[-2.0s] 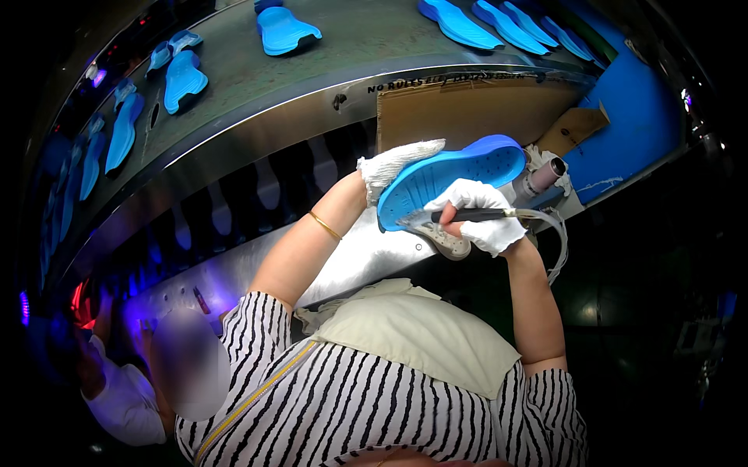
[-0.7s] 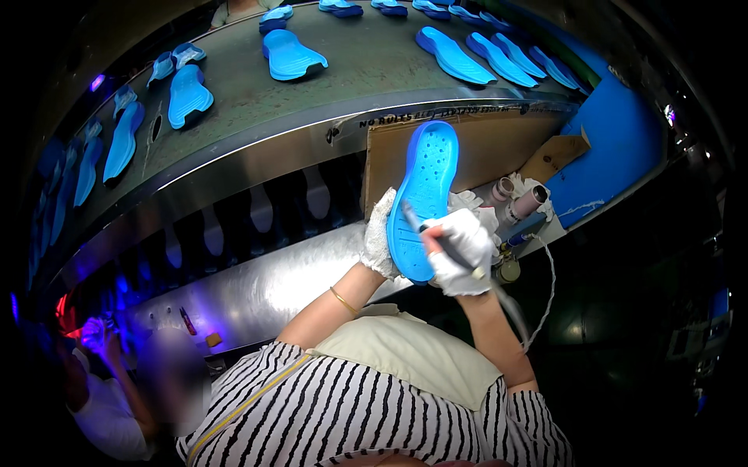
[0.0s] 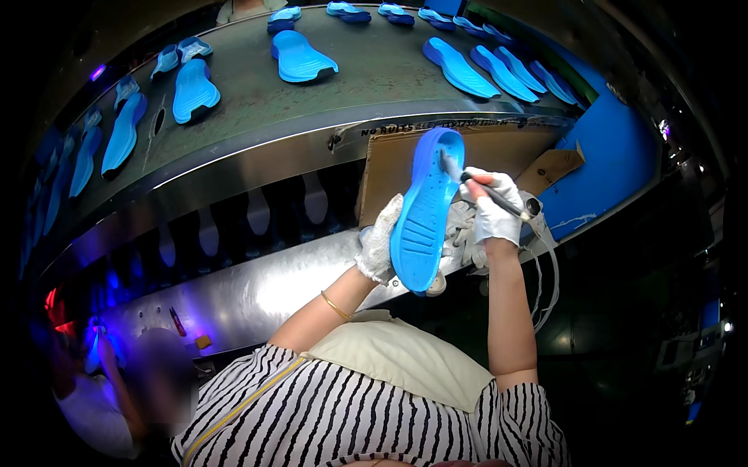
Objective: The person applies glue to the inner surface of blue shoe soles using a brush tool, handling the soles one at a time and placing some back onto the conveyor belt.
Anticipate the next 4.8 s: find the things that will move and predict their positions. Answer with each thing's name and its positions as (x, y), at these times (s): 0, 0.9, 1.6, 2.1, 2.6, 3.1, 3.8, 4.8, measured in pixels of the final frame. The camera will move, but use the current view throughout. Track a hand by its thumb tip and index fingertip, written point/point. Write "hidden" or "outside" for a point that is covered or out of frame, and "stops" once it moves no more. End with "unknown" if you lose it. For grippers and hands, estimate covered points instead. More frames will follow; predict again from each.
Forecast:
glue brush with hose: (485, 189) (487, 219) (460, 239) (472, 224) (430, 211) (397, 256) (411, 297) (413, 282)
blue shoe sole: (428, 210) (411, 115) (392, 61) stops
blue shoe sole: (302, 57) (302, 57) (296, 54) (257, 192) (345, 266) (353, 260) (372, 252) (368, 200)
left hand: (393, 194)/(432, 200) (367, 86)/(431, 97) (328, 97)/(317, 80) (187, 125)/(219, 144) (323, 188)/(373, 187) (321, 191)/(376, 194) (333, 229)/(392, 232) (320, 206)/(396, 187)
right hand: (466, 186)/(472, 181) (464, 224)/(479, 217) (447, 242)/(458, 231) (465, 225)/(472, 215) (416, 211)/(426, 200) (386, 252)/(393, 246) (399, 300)/(404, 289) (399, 294)/(400, 283)

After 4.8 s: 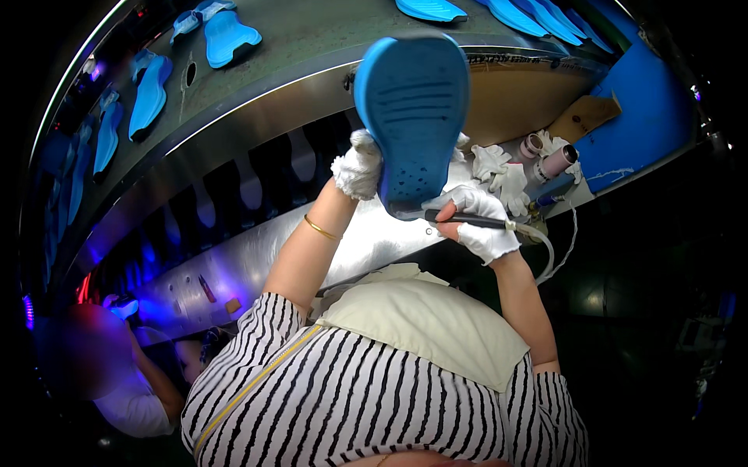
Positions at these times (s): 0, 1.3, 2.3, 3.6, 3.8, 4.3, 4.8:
glue brush with hose: (458, 218) (503, 207) (466, 209) (464, 235) (477, 218) (472, 246) (464, 223)
blue shoe sole: (414, 126) (414, 107) (432, 183) (435, 103) (434, 105) (460, 109) (461, 131)
left hand: (362, 135)/(439, 118) (368, 85)/(421, 94) (397, 138)/(433, 139) (373, 115)/(448, 108) (372, 110)/(447, 104) (388, 90)/(461, 102) (424, 98)/(456, 124)
right hand: (443, 231)/(446, 219) (487, 215)/(489, 208) (454, 206)/(465, 197) (452, 234)/(456, 227) (460, 227)/(465, 220) (464, 256)/(464, 248) (448, 231)/(450, 223)

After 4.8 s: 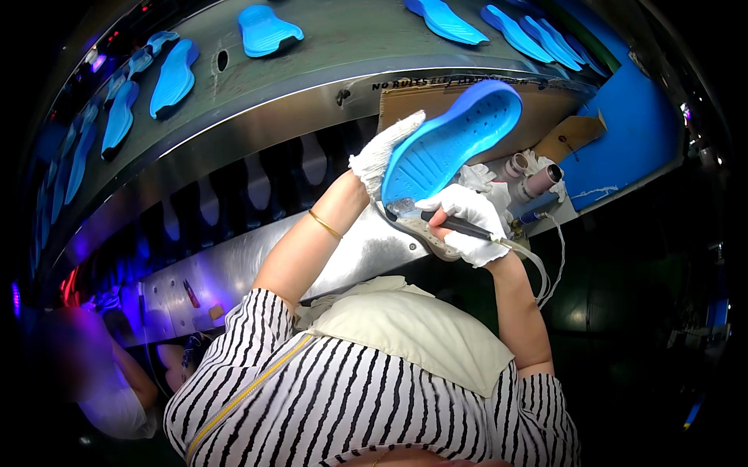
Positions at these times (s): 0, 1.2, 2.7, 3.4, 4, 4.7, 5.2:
glue brush with hose: (450, 223) (474, 215) (475, 247) (459, 231) (504, 174) (499, 211) (506, 138)
blue shoe sole: (450, 142) (441, 165) (409, 161) (416, 169) (432, 199) (425, 175) (432, 198)
left hand: (420, 114)/(447, 138) (404, 143)/(447, 154) (371, 153)/(413, 153) (369, 151)/(423, 157) (390, 166)/(450, 189) (387, 164)/(429, 176) (391, 181)/(448, 198)
right hand: (436, 231)/(438, 223) (455, 222)/(459, 217) (474, 255)/(470, 252) (449, 241)/(451, 229) (489, 176)/(496, 169) (484, 213)/(494, 211) (522, 141)/(524, 130)

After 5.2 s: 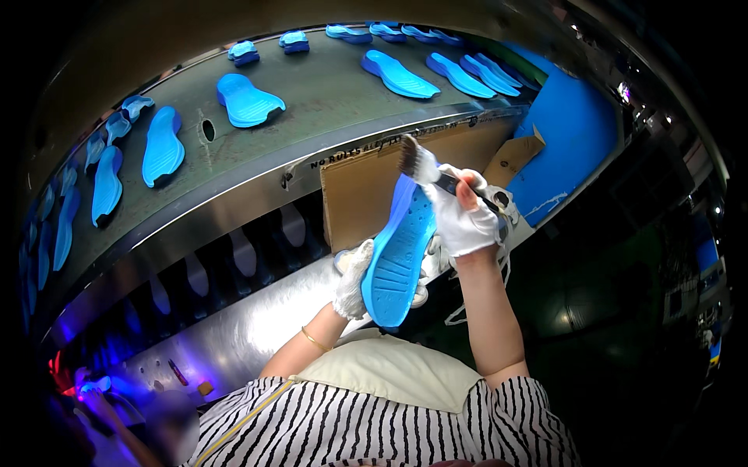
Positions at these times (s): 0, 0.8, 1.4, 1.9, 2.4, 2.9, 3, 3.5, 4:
glue brush with hose: (453, 187) (426, 285) (472, 240) (460, 241) (443, 251) (422, 248) (413, 247) (420, 249) (386, 293)
blue shoe sole: (401, 245) (374, 215) (338, 92) stops
blue shoe sole: (247, 102) (247, 102) (247, 102) (254, 104) (261, 256) (360, 286) (366, 286) (372, 284) (365, 285)
left hand: (366, 236)/(414, 243) (339, 207)/(388, 208) (332, 102)/(363, 111) (255, 143)/(259, 126) (163, 163)/(198, 200) (318, 219)/(375, 222) (321, 221)/(373, 222) (317, 233)/(372, 226) (319, 235)/(368, 233)
right hand: (466, 186)/(467, 177) (411, 291)/(417, 280) (488, 244)/(486, 239) (474, 239)/(451, 244) (436, 259)/(447, 242) (407, 249)/(419, 241) (399, 246)/(407, 239) (400, 248)/(409, 241) (373, 290)/(383, 280)

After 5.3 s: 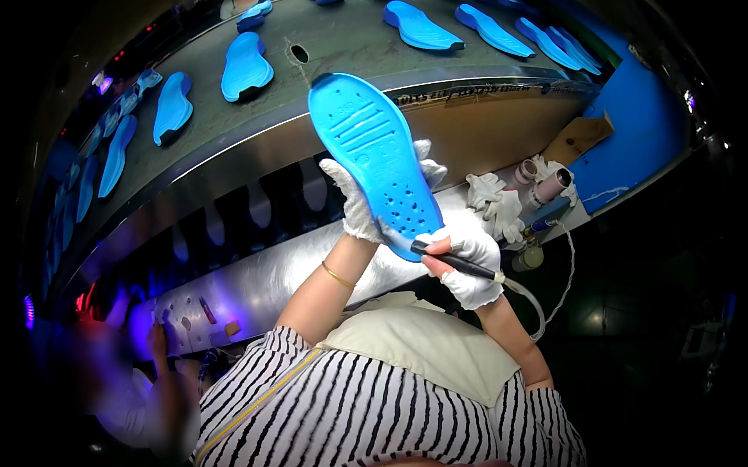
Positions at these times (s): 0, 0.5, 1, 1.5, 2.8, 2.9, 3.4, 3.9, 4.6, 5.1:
glue brush with hose: (444, 257) (454, 251) (458, 249) (456, 250) (479, 235) (488, 232) (453, 268) (480, 245) (460, 256) (457, 270)
blue shoe sole: (376, 163) (389, 155) (446, 183) (424, 191) (444, 231) (442, 229) (426, 206) (440, 192) (413, 148) (432, 151)
left hand: (316, 166)/(410, 137) (313, 164)/(436, 133) (430, 158)/(439, 172) (445, 150)/(440, 172) (415, 183)/(458, 198) (408, 182)/(447, 193) (385, 164)/(439, 170) (389, 184)/(447, 182) (355, 159)/(422, 142) (376, 142)/(435, 147)
right hand: (429, 257)/(433, 254) (458, 255)/(456, 246) (454, 268)/(452, 258) (444, 259)/(443, 255) (459, 228)/(473, 219) (466, 227)/(482, 215) (436, 265)/(445, 257) (464, 248)/(473, 237) (444, 260)/(449, 253) (444, 278)/(446, 270)

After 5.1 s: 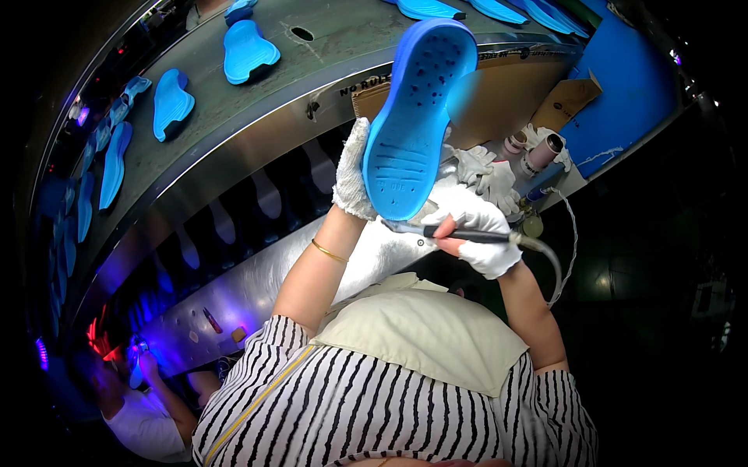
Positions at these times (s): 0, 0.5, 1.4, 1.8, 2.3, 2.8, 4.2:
glue brush with hose: (453, 233) (457, 228) (478, 212) (499, 210) (470, 210) (451, 207) (504, 190)
blue shoe sole: (415, 120) (428, 123) (448, 188) (447, 179) (418, 155) (425, 162) (395, 101)
left hand: (360, 118)/(418, 118) (375, 114)/(414, 123) (442, 149)/(446, 169) (427, 138)/(445, 162) (375, 146)/(426, 142) (386, 159)/(429, 154) (350, 93)/(411, 88)
right hand: (441, 243)/(442, 234) (446, 239)/(450, 230) (466, 229)/(467, 225) (489, 225)/(493, 216) (452, 208)/(455, 205) (430, 202)/(438, 197) (488, 188)/(490, 181)

